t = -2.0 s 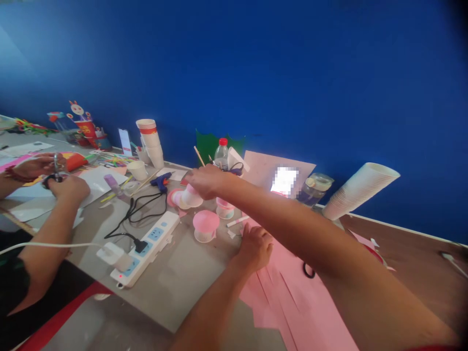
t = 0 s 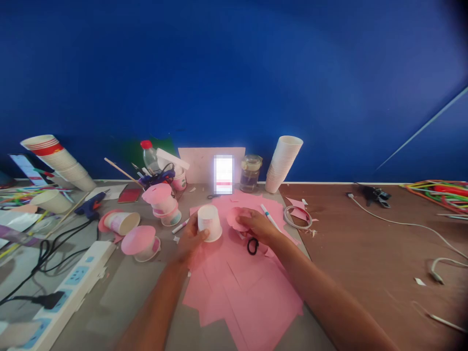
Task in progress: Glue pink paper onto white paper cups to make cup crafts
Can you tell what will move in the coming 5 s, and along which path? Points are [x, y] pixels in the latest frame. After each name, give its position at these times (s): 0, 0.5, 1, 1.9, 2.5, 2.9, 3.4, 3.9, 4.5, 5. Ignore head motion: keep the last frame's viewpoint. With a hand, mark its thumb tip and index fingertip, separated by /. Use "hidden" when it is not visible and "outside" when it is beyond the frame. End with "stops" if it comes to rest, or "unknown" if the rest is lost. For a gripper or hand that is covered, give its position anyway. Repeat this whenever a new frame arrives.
white paper cup: [210, 223] [220, 231] [219, 231] [222, 234] [221, 235] [221, 238] [218, 243] stops
white and blue glue tube: hidden [241, 232] [241, 232] [241, 232] [233, 223] [235, 221] [227, 228] [220, 231] [220, 230] [217, 232]
pink paper circle: [237, 218] [237, 216] [239, 214] [243, 211] stops
left hand: [208, 229]/[206, 209] [220, 239]/[215, 217] [220, 239]/[215, 217] [224, 244]/[218, 220] [222, 247]/[218, 219] [224, 252]/[218, 218] [204, 234]/[207, 214] [216, 236]/[217, 226] [204, 228]/[215, 226] [199, 222]/[210, 220]
right hand: [237, 219]/[237, 218] [240, 210]/[247, 218] unknown

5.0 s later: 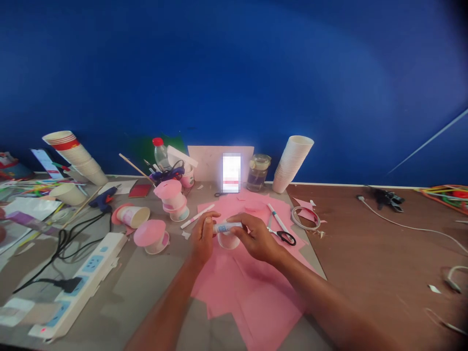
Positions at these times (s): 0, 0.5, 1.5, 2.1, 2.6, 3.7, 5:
white paper cup: [228, 239] [228, 239] [228, 239] [228, 239] [227, 232] stops
white and blue glue tube: [227, 227] [227, 230] [274, 199] [255, 208] [248, 206] [241, 210] [241, 217]
left hand: [209, 217]/[219, 217] [208, 218]/[217, 221] [183, 206]/[190, 209] [209, 219]/[211, 220] [229, 248]/[224, 216] [237, 242]/[231, 225] [235, 240]/[231, 225]
right hand: [232, 227]/[226, 224] [231, 233]/[226, 223] [271, 207]/[271, 205] [260, 196]/[257, 202] [259, 198]/[250, 201] [245, 208]/[242, 208] [238, 216]/[245, 223]

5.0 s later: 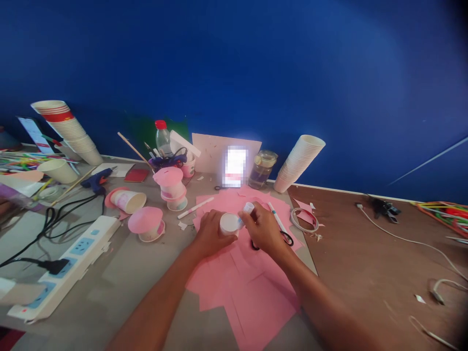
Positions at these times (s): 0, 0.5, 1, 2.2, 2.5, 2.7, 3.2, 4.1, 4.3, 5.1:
white and blue glue tube: [245, 213] [248, 206] [245, 205] [238, 217] [231, 222] [229, 222] [240, 207] [239, 204] [232, 208] [230, 210]
right hand: [240, 211]/[247, 219] [249, 203]/[246, 203] [245, 204]/[242, 202] [234, 219]/[238, 224] [228, 223]/[230, 227] [224, 222]/[225, 224] [237, 208]/[236, 205] [237, 205]/[235, 201] [231, 209]/[229, 203] [230, 210]/[224, 207]

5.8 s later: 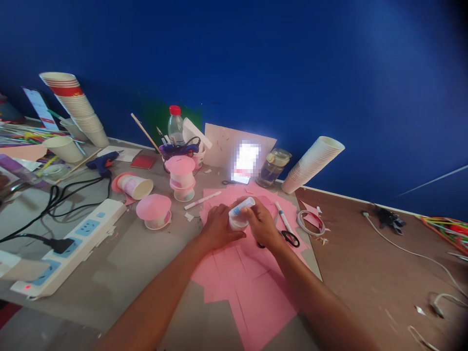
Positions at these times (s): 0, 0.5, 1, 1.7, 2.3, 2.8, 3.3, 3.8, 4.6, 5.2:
white and blue glue tube: [242, 207] [249, 211] [241, 216] [237, 211] [244, 214] [250, 213] [254, 203] [262, 197] [258, 202] [259, 204]
left hand: [242, 233]/[236, 213] [244, 235]/[236, 218] [244, 231]/[240, 221] [245, 232]/[240, 217] [244, 234]/[237, 220] [242, 234]/[235, 219] [243, 235]/[236, 217] [242, 235]/[238, 217] [234, 228]/[232, 202] [232, 227]/[232, 207]
right hand: [243, 207]/[237, 201] [246, 212]/[240, 211] [238, 219]/[231, 215] [237, 215]/[232, 208] [241, 217]/[238, 216] [247, 217]/[247, 216] [252, 205]/[248, 202] [267, 192]/[263, 194] [266, 191]/[259, 196] [266, 195]/[260, 197]

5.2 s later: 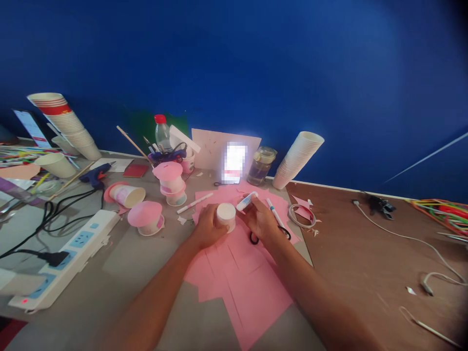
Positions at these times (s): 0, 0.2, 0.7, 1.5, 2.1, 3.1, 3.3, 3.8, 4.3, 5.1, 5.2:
white and blue glue tube: [246, 202] [248, 203] [250, 205] [247, 206] [244, 209] [237, 220] [244, 209] [231, 211] [237, 209] [265, 185] [262, 187]
left hand: [224, 227]/[223, 207] [225, 227]/[220, 202] [231, 225]/[222, 209] [227, 223]/[223, 208] [227, 221]/[222, 211] [232, 224]/[227, 214] [232, 227]/[226, 213] stops
right hand: [253, 193]/[248, 195] [254, 195]/[249, 198] [255, 201]/[250, 201] [245, 207]/[243, 201] [243, 212]/[240, 205] [231, 223]/[230, 217] [243, 211]/[241, 207] [230, 212]/[226, 211] [235, 211]/[234, 207] [268, 187]/[267, 183] [264, 189]/[265, 187]

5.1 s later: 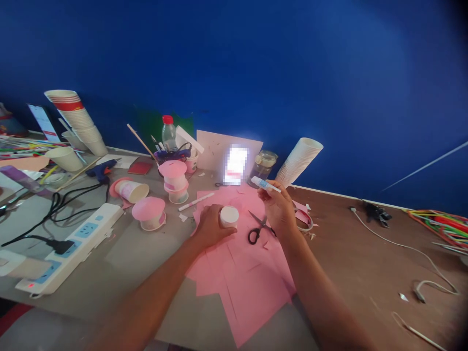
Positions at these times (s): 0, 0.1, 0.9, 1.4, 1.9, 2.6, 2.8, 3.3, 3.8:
white and blue glue tube: [265, 186] [262, 188] [265, 195] [251, 198] [251, 201] [234, 228] [232, 231] [246, 205] [238, 215]
pink paper circle: [250, 200] [250, 200] [250, 200] [242, 199] [238, 197] [228, 211] [227, 211] [230, 213] [229, 216]
left hand: [233, 230]/[225, 211] [233, 230]/[226, 212] [232, 234]/[224, 207] [234, 236]/[230, 214] [234, 233]/[229, 214] [233, 226]/[227, 221] [230, 225]/[228, 222] [234, 231]/[227, 216] [234, 233]/[228, 216]
right hand: [268, 188]/[267, 185] [264, 190]/[265, 188] [258, 194]/[258, 192] [243, 199]/[250, 195] [248, 203]/[245, 193] [237, 224]/[230, 223] [235, 228]/[227, 229] [240, 210]/[235, 203] [233, 221]/[224, 209]

